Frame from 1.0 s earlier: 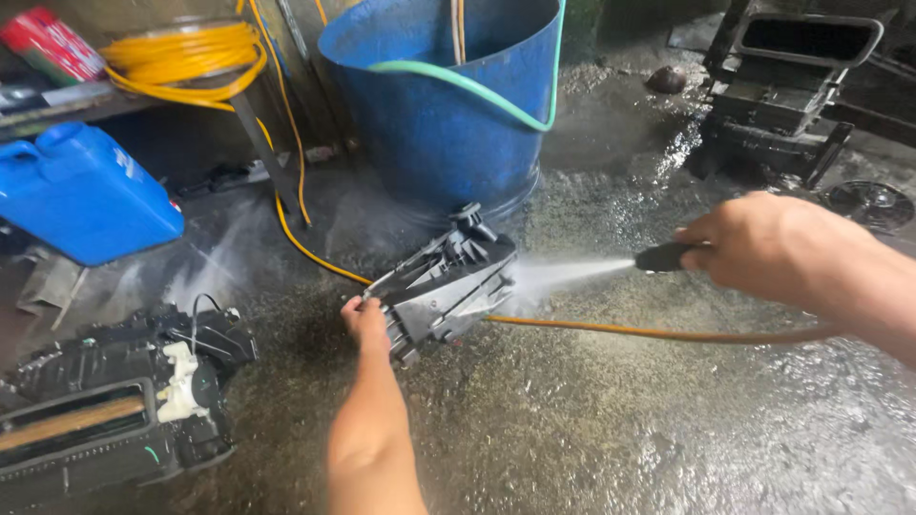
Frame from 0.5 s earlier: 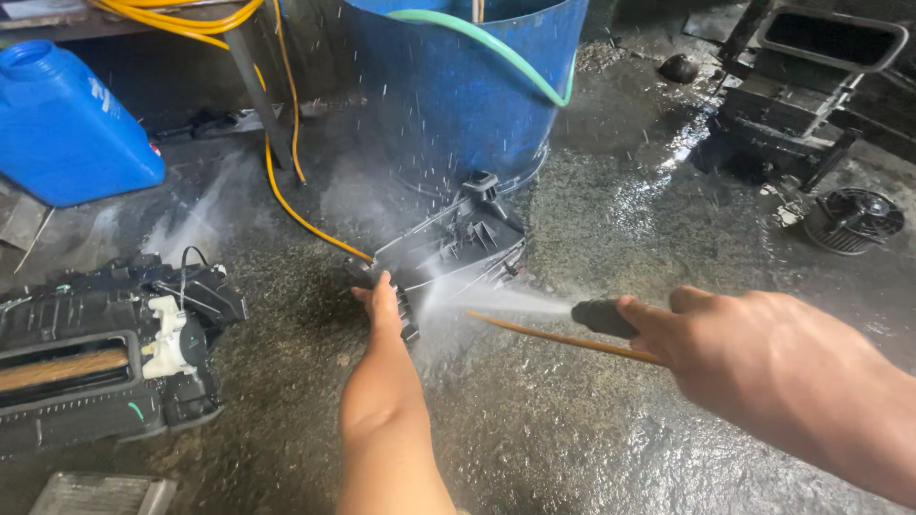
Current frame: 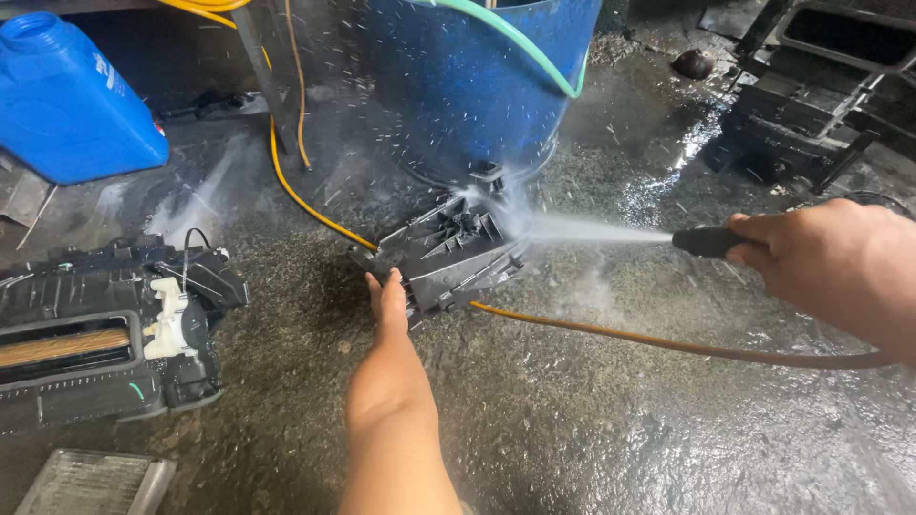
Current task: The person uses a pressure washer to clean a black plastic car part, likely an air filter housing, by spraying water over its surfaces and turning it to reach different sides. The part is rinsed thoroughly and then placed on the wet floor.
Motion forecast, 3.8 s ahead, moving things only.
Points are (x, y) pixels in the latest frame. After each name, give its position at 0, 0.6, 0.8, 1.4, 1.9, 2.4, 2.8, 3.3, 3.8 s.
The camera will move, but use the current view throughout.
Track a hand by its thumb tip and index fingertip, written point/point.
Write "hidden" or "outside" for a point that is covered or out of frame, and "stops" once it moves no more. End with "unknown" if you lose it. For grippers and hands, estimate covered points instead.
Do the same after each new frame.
black pressure washer spray gun with hose: (710, 242) (683, 218) (656, 231) (587, 279) (544, 289) (620, 262) (681, 210) (680, 193) (577, 264)
left hand: (395, 269)/(366, 273) (390, 271)/(368, 273) (386, 270)/(368, 274) (355, 264)/(377, 289) (354, 261)/(370, 279) (380, 262)/(373, 269) (401, 277)/(393, 276) (412, 302)/(389, 303) (411, 299)/(371, 282)
right hand: (735, 264)/(742, 241) (712, 245)/(724, 214) (675, 253)/(681, 221) (637, 322)/(612, 274) (615, 335)/(571, 273) (655, 295)/(653, 268) (707, 235)/(713, 211) (700, 206)/(708, 174) (616, 306)/(596, 259)

